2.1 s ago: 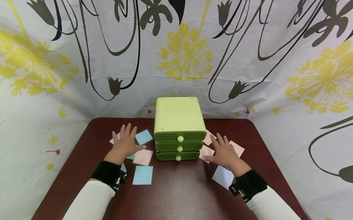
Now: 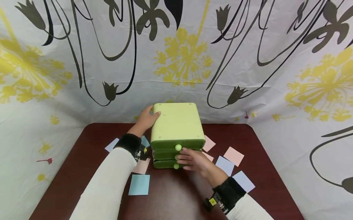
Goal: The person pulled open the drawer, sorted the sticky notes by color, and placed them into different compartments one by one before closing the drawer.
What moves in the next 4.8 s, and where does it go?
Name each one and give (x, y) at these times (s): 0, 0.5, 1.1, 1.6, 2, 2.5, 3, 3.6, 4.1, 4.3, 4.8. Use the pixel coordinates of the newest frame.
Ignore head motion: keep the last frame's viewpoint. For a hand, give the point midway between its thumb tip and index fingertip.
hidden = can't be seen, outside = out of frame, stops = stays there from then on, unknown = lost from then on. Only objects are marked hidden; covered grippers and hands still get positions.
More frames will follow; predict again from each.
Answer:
green plastic drawer with round knob: (178, 145) (178, 145) (178, 144) (179, 147) (179, 151) (180, 155) stops
right hand: (183, 152) (181, 149) (178, 148) (178, 152) (179, 159) (180, 168) (180, 172) (181, 176) (190, 181) (194, 180) (205, 179)

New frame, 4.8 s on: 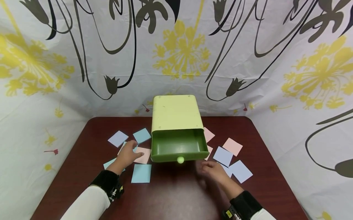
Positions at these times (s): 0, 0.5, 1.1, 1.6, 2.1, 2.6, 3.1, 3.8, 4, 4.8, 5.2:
turquoise sticky note pad: (142, 174) (142, 174) (142, 174) (142, 173) (141, 175) (141, 176) (136, 173) (132, 136) (146, 132) (172, 144) (172, 147)
left hand: (141, 149) (145, 164) (144, 173) (144, 174) (144, 176) (142, 174) (136, 168) (131, 133) (144, 129) (173, 142) (175, 146)
right hand: (204, 168) (206, 166) (206, 166) (206, 166) (207, 166) (207, 166) (208, 168) (208, 171) (208, 170) (210, 172) (211, 172)

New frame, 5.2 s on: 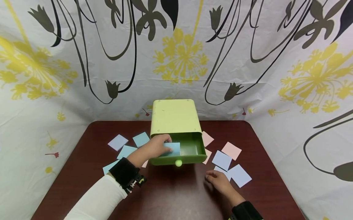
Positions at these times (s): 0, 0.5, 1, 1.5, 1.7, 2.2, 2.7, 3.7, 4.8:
left hand: (173, 148) (174, 148) (173, 146) (167, 143) (156, 140) (125, 137) (116, 148) (116, 168) (116, 170)
right hand: (209, 176) (209, 176) (208, 176) (203, 176) (198, 175) (187, 176) (176, 175) (162, 176) (164, 178)

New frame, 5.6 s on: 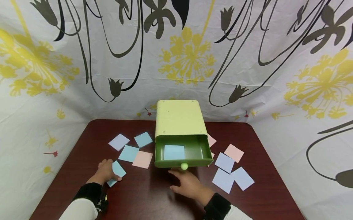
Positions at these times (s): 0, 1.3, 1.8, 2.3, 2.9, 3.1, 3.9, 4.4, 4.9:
turquoise sticky note pad: (115, 173) (132, 149) (161, 141) (187, 150) (191, 151) (191, 151) (190, 152) stops
left hand: (117, 172) (133, 147) (164, 140) (190, 152) (198, 154) (198, 149) (198, 147) (192, 147) (162, 137)
right hand: (171, 180) (198, 178) (210, 179) (219, 182) (220, 183) (220, 184) (218, 184) (216, 183) (208, 183)

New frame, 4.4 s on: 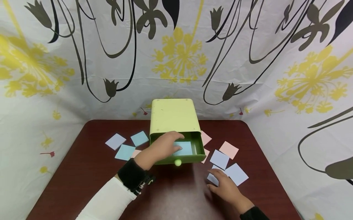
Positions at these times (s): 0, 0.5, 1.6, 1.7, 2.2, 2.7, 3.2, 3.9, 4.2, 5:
turquoise sticky note pad: (125, 153) (125, 153) (125, 153) (125, 153) (125, 151) (125, 152) (126, 151) (126, 151) (125, 152) (129, 130)
left hand: (185, 144) (156, 134) (121, 152) (122, 153) (123, 155) (124, 156) (124, 156) (123, 155) (121, 154) (125, 131)
right hand: (210, 179) (202, 179) (178, 182) (176, 183) unknown

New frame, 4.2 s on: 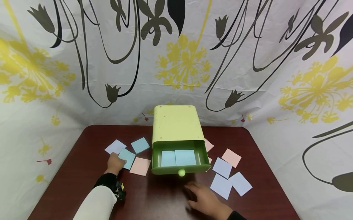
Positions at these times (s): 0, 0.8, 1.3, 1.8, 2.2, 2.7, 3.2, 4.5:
turquoise sticky note pad: (126, 159) (131, 136) (157, 139) (177, 152) (187, 155) (192, 157) stops
left hand: (122, 160) (127, 138) (154, 139) (176, 151) (186, 153) (194, 156) (194, 153) (180, 139)
right hand: (188, 195) (195, 192) (201, 192) (207, 192) (207, 193) (208, 194) (207, 194) (204, 192)

